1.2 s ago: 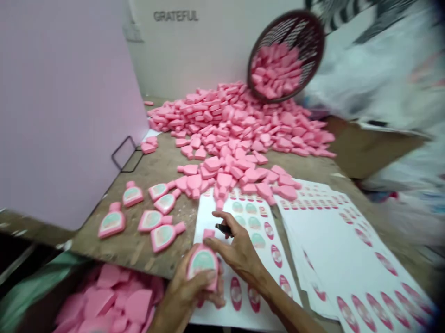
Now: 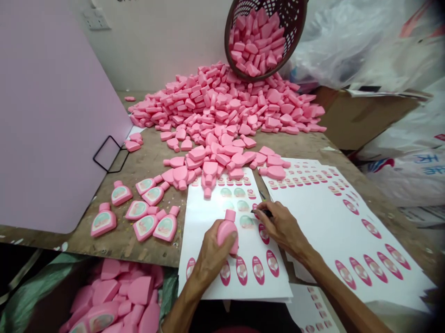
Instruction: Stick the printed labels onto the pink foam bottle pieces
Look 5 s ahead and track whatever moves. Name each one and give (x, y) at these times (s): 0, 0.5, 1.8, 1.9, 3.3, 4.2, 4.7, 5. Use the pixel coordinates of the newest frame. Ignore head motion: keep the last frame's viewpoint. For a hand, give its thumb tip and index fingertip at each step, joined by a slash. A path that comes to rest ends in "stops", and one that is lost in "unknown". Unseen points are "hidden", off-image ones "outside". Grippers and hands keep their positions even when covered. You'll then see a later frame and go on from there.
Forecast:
black tweezers: (263, 213) (263, 217) (253, 221) (252, 221) hidden hidden (249, 212) (249, 198)
pink foam bottle: (227, 232) (239, 226) (228, 226) (227, 226) (138, 216) (125, 240) (135, 237) hidden
green printed label: (248, 222) (248, 222) (230, 226) (228, 227) hidden (127, 240) (136, 239) hidden
left hand: (239, 231)/(237, 235) (246, 219)/(244, 219) (224, 216)/(235, 214) (231, 222)/(234, 216) (114, 219)/(126, 219) (111, 236)/(132, 226) (134, 236)/(141, 230) unknown
right hand: (259, 211)/(258, 212) (256, 216)/(257, 217) (237, 220)/(236, 215) (237, 220)/(237, 212) (147, 273)/(138, 228) (217, 247)/(216, 234) (247, 217)/(246, 215) (237, 204)/(243, 202)

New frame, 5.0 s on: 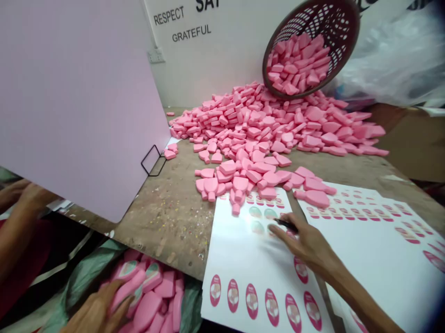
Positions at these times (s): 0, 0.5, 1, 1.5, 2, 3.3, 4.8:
black tweezers: (285, 224) (264, 243) (267, 233) (270, 224) (273, 227) (270, 225) (266, 240)
pink foam bottle: (237, 199) (241, 233) (267, 278) (248, 234) (249, 234) (248, 233) (241, 236)
green printed label: (257, 228) (257, 228) (257, 228) (257, 228) (257, 228) (257, 224) (241, 238)
right hand: (271, 227)/(276, 227) (255, 241)/(260, 243) (265, 243)/(275, 257) (269, 223)/(270, 225) (269, 224)/(271, 228) (265, 225)/(270, 224) (249, 236)/(248, 228)

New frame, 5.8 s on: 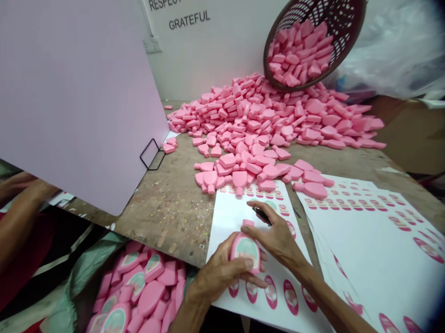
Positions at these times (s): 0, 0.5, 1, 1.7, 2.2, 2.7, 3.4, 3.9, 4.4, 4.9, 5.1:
black tweezers: (261, 215) (250, 191) (289, 250) (289, 221) (292, 219) (288, 219) (312, 221) (286, 228) (283, 227) (299, 215) (274, 222)
pink foam bottle: (245, 251) (187, 216) (195, 209) stops
pink foam bottle: (240, 181) (239, 179) (263, 285) (268, 226) (267, 227) (267, 226) (263, 223) (259, 225) (257, 222) (257, 228) (261, 244)
green printed label: (247, 253) (189, 218) (191, 211) stops
green printed label: hidden hidden (275, 220) (275, 220) (275, 220) (274, 218) (286, 214) (259, 226) (258, 224) (257, 230) (263, 247)
left hand: (251, 254)/(253, 239) (187, 210)/(187, 214) (280, 280)/(281, 287) (277, 218)/(271, 222) (277, 219)/(271, 222) (276, 218)/(272, 221) (261, 211)/(267, 217) (244, 208)/(265, 214) (245, 207)/(264, 213) (271, 234)/(267, 226) (278, 257)/(272, 240)
right hand: (242, 221)/(247, 203) (243, 191)/(248, 193) (280, 261)/(272, 254) (283, 218)/(284, 222) (284, 217)/(285, 221) (282, 218)/(285, 218) (296, 214)/(297, 215) (271, 223)/(267, 219) (268, 222)/(265, 217) (278, 216)/(278, 205) (257, 225)/(259, 207)

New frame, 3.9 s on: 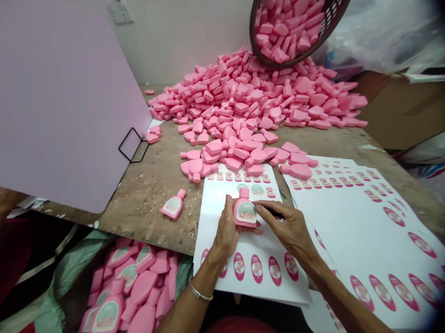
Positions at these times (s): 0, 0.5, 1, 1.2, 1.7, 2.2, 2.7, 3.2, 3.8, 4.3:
black tweezers: (271, 211) (269, 210) (284, 197) (260, 206) (258, 167) (261, 213) (255, 186) (255, 189) (252, 190) (259, 187)
pink foam bottle: (245, 210) (243, 207) (240, 213) (242, 228) (174, 205) (161, 211) stops
pink foam bottle: (254, 169) (254, 169) (254, 169) (254, 169) (253, 170) (238, 214) (234, 192) stops
green printed label: (245, 211) (244, 209) (241, 215) (245, 231) (203, 220) (165, 210) stops
left hand: (230, 194)/(252, 198) (231, 194)/(251, 198) (256, 218)/(253, 210) (261, 240)/(257, 223) (180, 205)/(178, 201) (239, 203)/(242, 205) (242, 185)/(238, 188) (239, 184)/(237, 187) stops
right hand: (256, 207)/(254, 203) (254, 206)/(251, 201) (264, 200)/(264, 189) (243, 211)/(245, 193) (248, 171)/(260, 167) (249, 215)/(250, 205) (256, 186)/(254, 187) (254, 186)/(254, 190) (251, 188)/(253, 192) (253, 184)/(254, 188)

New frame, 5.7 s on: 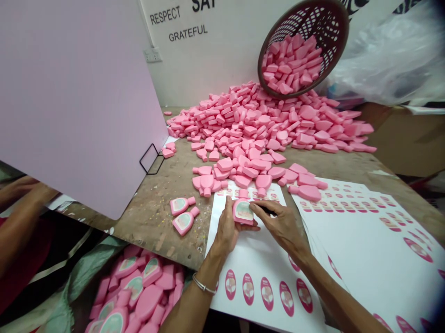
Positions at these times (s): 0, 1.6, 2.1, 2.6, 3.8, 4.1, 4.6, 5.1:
black tweezers: (266, 210) hidden (291, 204) (282, 206) (302, 204) (288, 210) (281, 212) (275, 208)
pink foam bottle: (243, 209) (195, 218) (188, 220) stops
pink foam bottle: (263, 183) hidden (256, 219) (261, 210) (258, 206) (259, 209) (255, 210) (255, 211)
green printed label: (244, 210) hidden (187, 220) stops
green printed label: (267, 208) (267, 208) (267, 208) (267, 208) (278, 198) (260, 209) (255, 211) (258, 214)
left hand: (230, 195)/(249, 202) (206, 215)/(205, 211) (262, 209)/(261, 217) (267, 201)/(263, 206) (258, 194)/(259, 201) (247, 194)/(264, 204) (244, 194)/(263, 203) (259, 204)/(264, 206)

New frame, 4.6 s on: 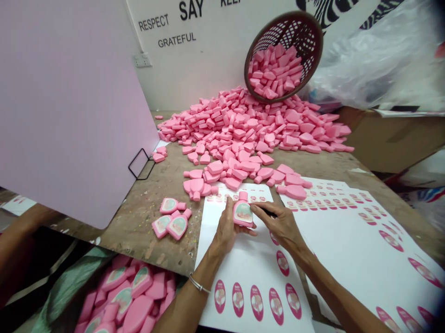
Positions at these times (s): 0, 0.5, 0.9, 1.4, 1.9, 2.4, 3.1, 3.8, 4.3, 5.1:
black tweezers: (267, 212) (262, 208) (262, 215) (255, 218) (254, 222) (264, 218) (255, 224) (255, 223) (259, 216) (262, 226)
pink foam bottle: (243, 211) (242, 213) (241, 215) (239, 221) (236, 225) (233, 228) (236, 226) (235, 226) (233, 227) (236, 231)
green printed label: (243, 212) (246, 215) (241, 217) (238, 223) (236, 229) (256, 217) (234, 229) (234, 228) (232, 229) (235, 234)
left hand: (231, 196)/(250, 204) (245, 205)/(251, 207) (231, 202)/(247, 206) (234, 212)/(235, 206) (232, 206)/(248, 218) (230, 209)/(246, 220) (223, 210)/(243, 217) (238, 217)/(245, 216) (241, 230)/(242, 220) (218, 214)/(240, 216)
right hand: (252, 207)/(249, 205) (254, 207)/(252, 203) (252, 216)/(250, 205) (244, 216)/(246, 220) (244, 219)/(245, 227) (254, 213)/(253, 219) (241, 223)/(244, 225) (242, 221)/(244, 224) (246, 217)/(257, 203) (250, 224)/(249, 213)

